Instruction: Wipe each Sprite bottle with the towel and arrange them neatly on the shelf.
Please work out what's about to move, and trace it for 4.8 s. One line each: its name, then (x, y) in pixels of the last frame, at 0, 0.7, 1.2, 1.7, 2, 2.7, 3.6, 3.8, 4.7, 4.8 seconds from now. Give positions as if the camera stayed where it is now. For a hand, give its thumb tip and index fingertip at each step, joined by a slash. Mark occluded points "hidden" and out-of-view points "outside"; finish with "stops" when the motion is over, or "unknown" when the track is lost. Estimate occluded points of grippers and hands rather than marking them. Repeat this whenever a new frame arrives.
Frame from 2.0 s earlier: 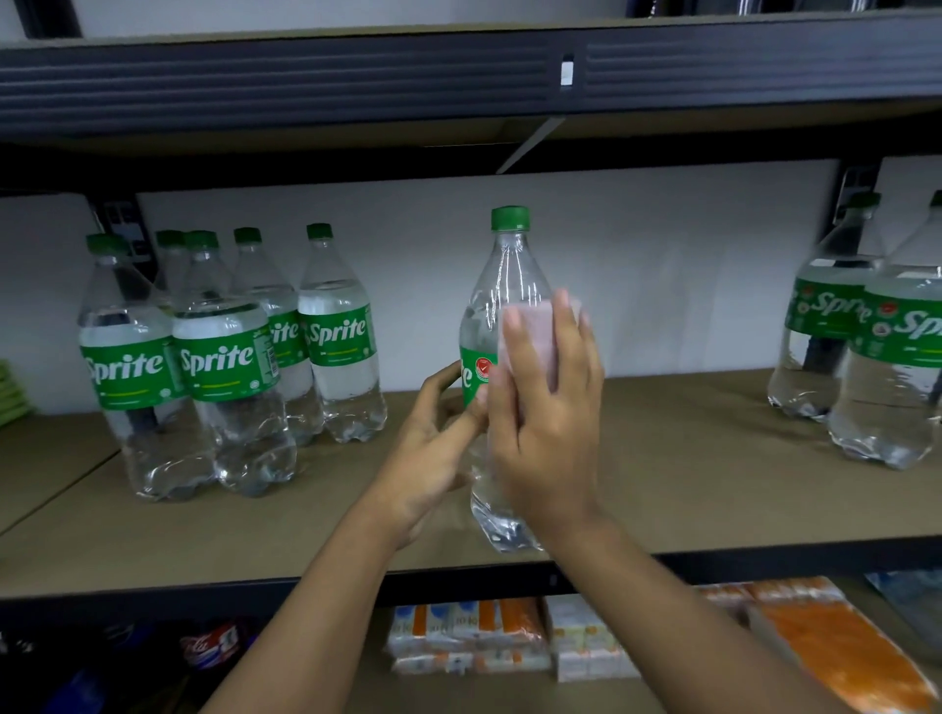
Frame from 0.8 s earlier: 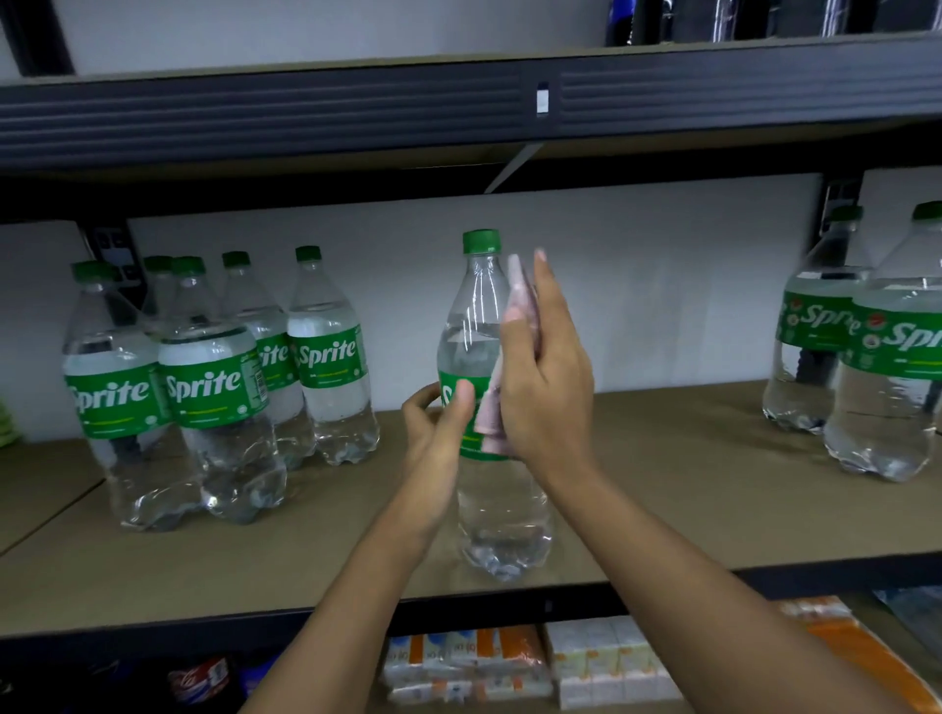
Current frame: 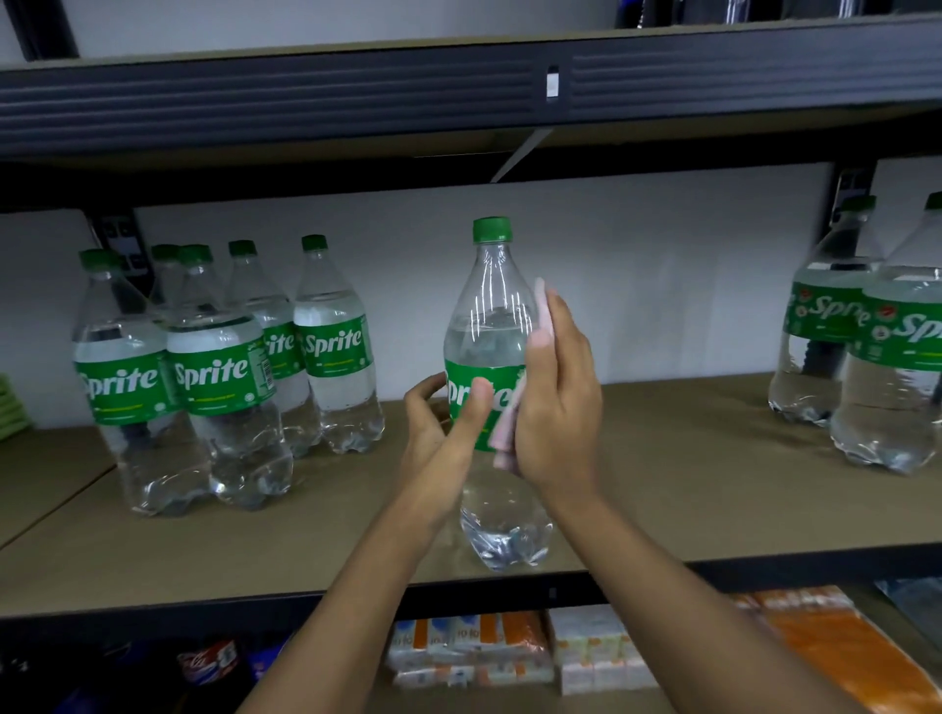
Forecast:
pink towel: (524, 383) (511, 376) (511, 363) (520, 464) (515, 348) (522, 365) (528, 482) (530, 451) (519, 364) (522, 380)
left hand: (492, 370)/(461, 370) (479, 369)/(465, 367) (475, 372)/(473, 376) (492, 377)/(464, 368) (480, 374)/(492, 385) (483, 382)/(482, 399) (498, 386)/(478, 369) (489, 380)/(462, 371) (494, 382)/(470, 368) (497, 383)/(472, 371)
right hand: (542, 333)/(544, 286) (526, 333)/(530, 284) (532, 311)/(532, 264) (541, 428)/(562, 371) (535, 288)/(529, 248) (542, 308)/(535, 264) (543, 449)/(561, 395) (548, 403)/(564, 354) (538, 308)/(531, 261) (542, 333)/(541, 283)

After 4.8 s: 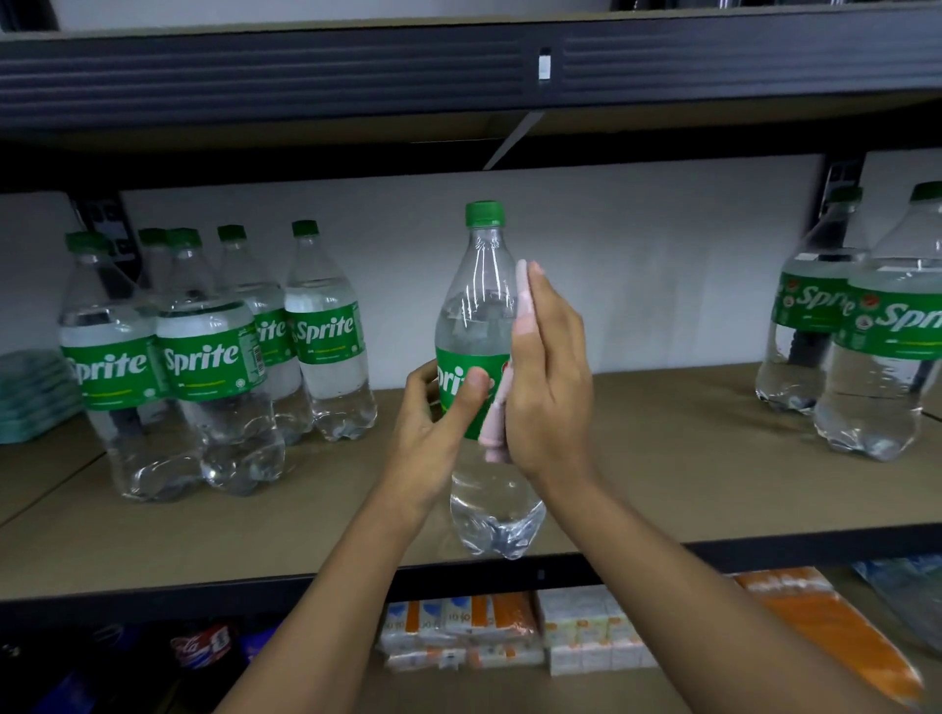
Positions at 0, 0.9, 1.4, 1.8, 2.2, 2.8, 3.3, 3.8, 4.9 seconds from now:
pink towel: (512, 365) (515, 462) (509, 395) (517, 393) (517, 456) (496, 278) (494, 276) (512, 381) (624, 531)
left hand: (487, 368)/(464, 357) (476, 368)/(463, 353) (464, 356)/(476, 360) (464, 351)/(465, 347) (478, 344)/(462, 346) (491, 375)/(464, 319) (482, 371)/(462, 319) (472, 344)/(447, 312) (477, 409)/(444, 369)
right hand: (533, 318)/(532, 268) (530, 428)/(547, 371) (532, 352)/(543, 297) (542, 337)/(546, 290) (538, 411)/(553, 362) (492, 212)/(472, 169) (484, 191)/(451, 203) (532, 331)/(536, 288) (554, 466)/(554, 441)

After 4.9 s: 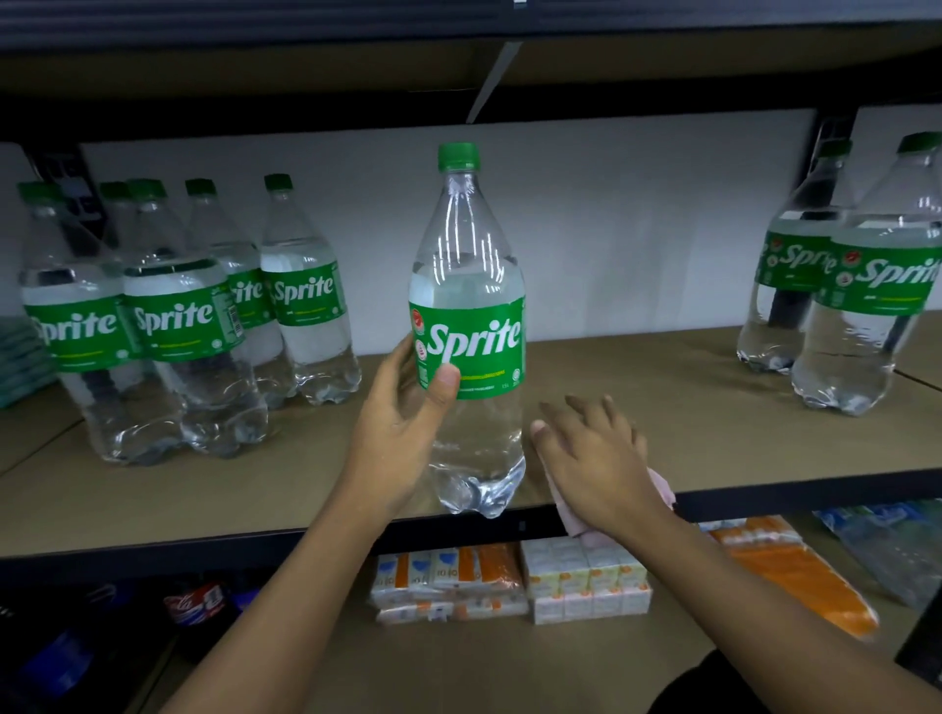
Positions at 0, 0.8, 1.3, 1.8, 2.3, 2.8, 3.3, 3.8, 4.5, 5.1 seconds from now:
Sprite bottle with green cap: (468, 333) (474, 298) (614, 278) (723, 269) (728, 264) stops
Sprite bottle with green cap: (305, 290) (305, 290) (305, 290) (305, 290) (305, 290) (305, 290) (305, 290) (305, 290) (308, 290) (385, 315)
left hand: (454, 361)/(424, 325) (484, 382)/(439, 339) (606, 356)/(576, 316) (707, 340)/(676, 302) (722, 331)/(685, 294) (717, 328)/(682, 291) (599, 353)/(587, 338) (327, 398)/(321, 391) (319, 367)/(290, 347) (394, 399)/(360, 377)
right hand: (535, 422)/(536, 399) (491, 383)/(519, 326) (623, 355)/(644, 314) (727, 342)/(744, 322) (733, 337)/(755, 317) (735, 335)/(754, 321) (664, 356)/(666, 348) (397, 385)/(400, 381) (338, 363)/(357, 330) (409, 401)/(416, 367)

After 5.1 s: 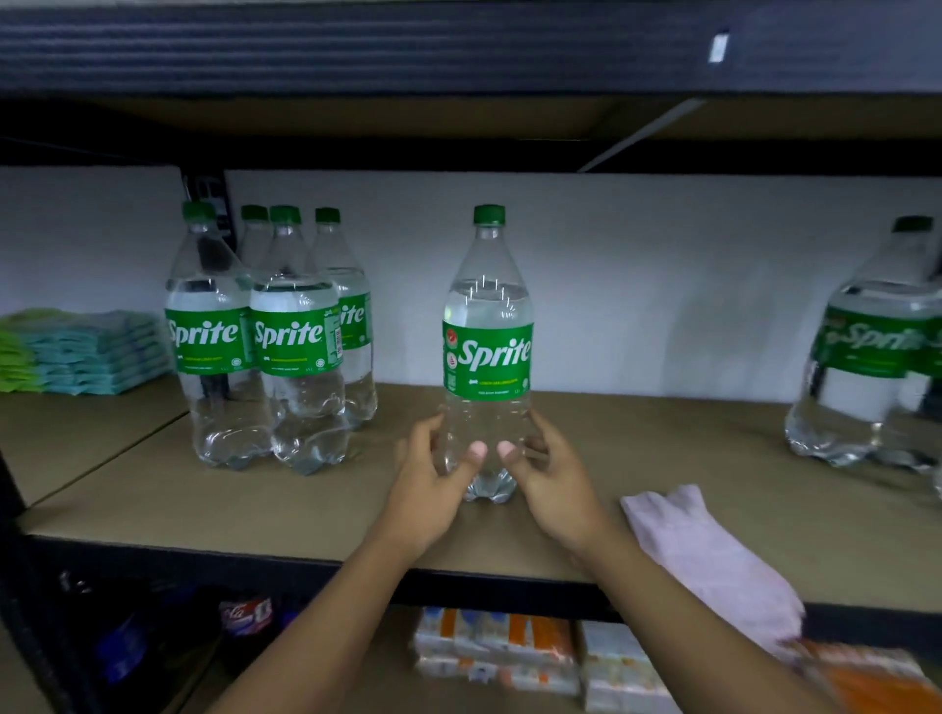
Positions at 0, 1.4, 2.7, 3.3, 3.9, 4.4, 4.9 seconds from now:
Sprite bottle with green cap: (489, 355) (568, 384) (573, 389) (557, 386) (554, 385) (558, 386) (551, 388)
pink towel: (714, 567) (685, 557) (571, 494) (558, 485) (571, 410) (569, 341) (557, 446)
left hand: (486, 442)/(450, 413) (549, 462)/(498, 390) (559, 390)/(522, 361) (559, 383)/(522, 374) (557, 375)/(518, 371) (547, 386)/(531, 371) (501, 367)/(525, 362)
right hand: (499, 446)/(513, 412) (652, 490)/(631, 468) (590, 475)/(630, 412) (594, 450)/(619, 391) (589, 389)/(625, 325) (608, 273)/(601, 226) (591, 402)/(615, 341)

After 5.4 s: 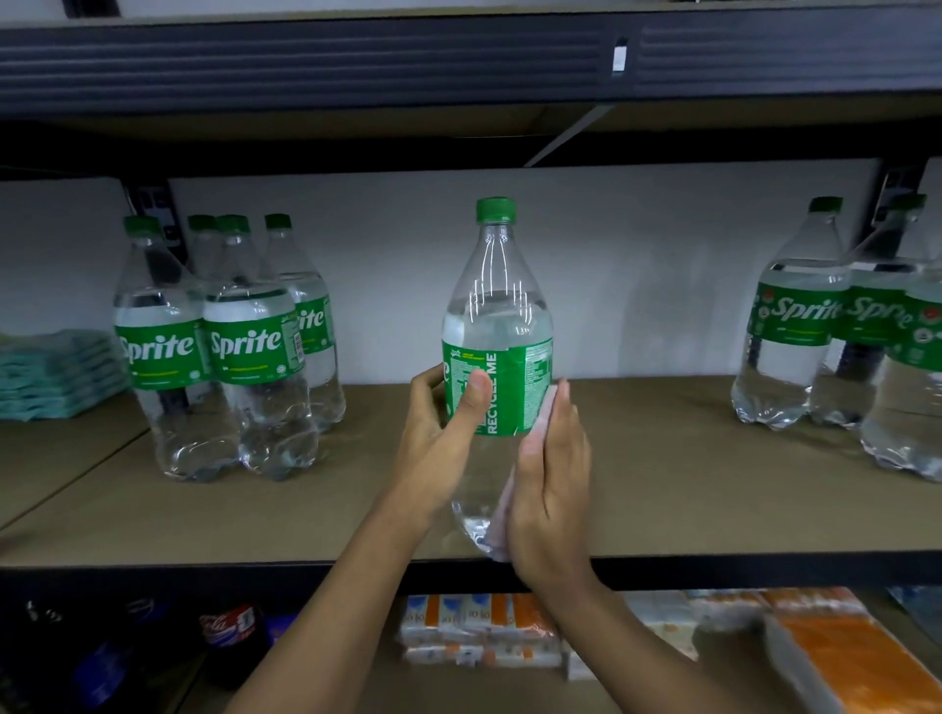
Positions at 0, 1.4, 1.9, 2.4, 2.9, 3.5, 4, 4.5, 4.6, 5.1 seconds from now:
pink towel: (520, 471) (520, 478) (532, 398) (532, 331) (536, 433) (534, 456) (534, 442) (538, 350) (536, 394) (537, 353)
left hand: (488, 373)/(469, 363) (476, 354)/(462, 358) (504, 357)/(482, 366) (474, 357)/(463, 356) (495, 364)/(488, 369) (502, 354)/(482, 364) (520, 355)/(506, 367) (502, 354)/(493, 373) (503, 352)/(496, 371) (517, 366)/(490, 361)
right hand: (539, 436)/(564, 375) (538, 440)/(560, 384) (556, 350)/(567, 300) (554, 267)/(546, 220) (565, 386)/(585, 331) (561, 409)/(584, 355) (560, 399)/(573, 343) (563, 292)/(562, 241) (560, 358)/(579, 294) (559, 296)/(560, 245)

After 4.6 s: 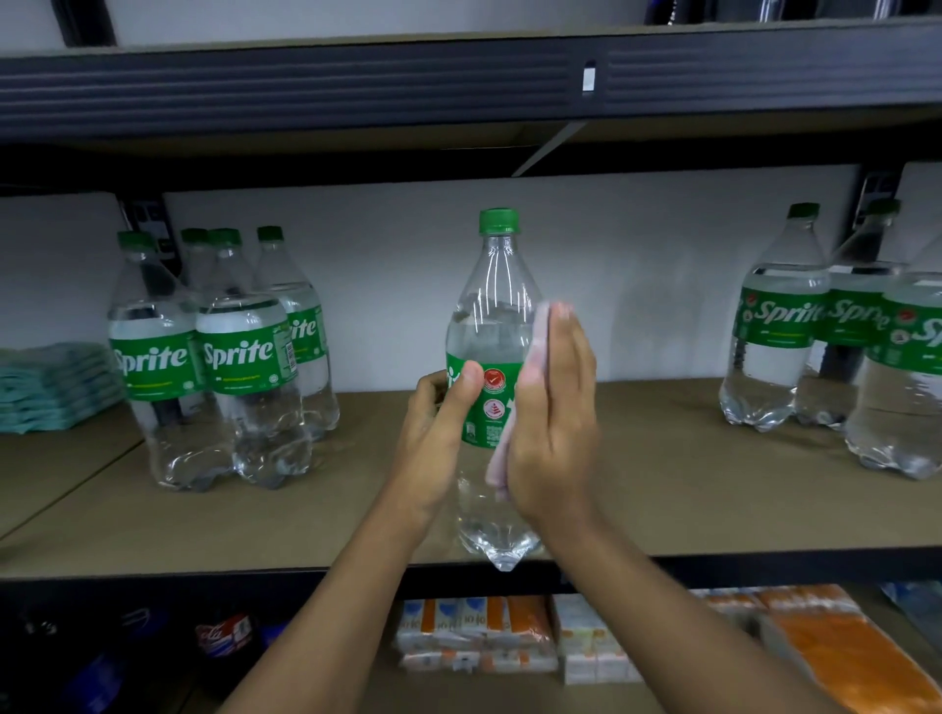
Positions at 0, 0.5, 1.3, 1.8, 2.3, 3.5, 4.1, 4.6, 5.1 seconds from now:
Sprite bottle with green cap: (499, 389) (496, 386) (495, 387) (501, 394) (501, 390) (498, 382) (495, 382) (512, 347) (634, 335)
pink towel: (518, 400) (519, 360) (531, 383) (534, 354) (491, 275) (638, 530) (653, 535) stops
left hand: (486, 359)/(482, 378) (499, 374)/(477, 368) (469, 340)/(468, 367) (479, 360)/(467, 320) (482, 355)/(469, 325) (476, 395)/(459, 358) (488, 499)/(442, 416) (516, 431)/(489, 370) (636, 409)/(599, 355)
right hand: (541, 365)/(558, 303) (539, 305)/(540, 255) (552, 336)/(555, 281) (561, 287)/(560, 240) (494, 208)/(458, 209) (587, 486)/(588, 467) (520, 489)/(553, 403) (529, 423)/(554, 363) (650, 402)/(669, 357)

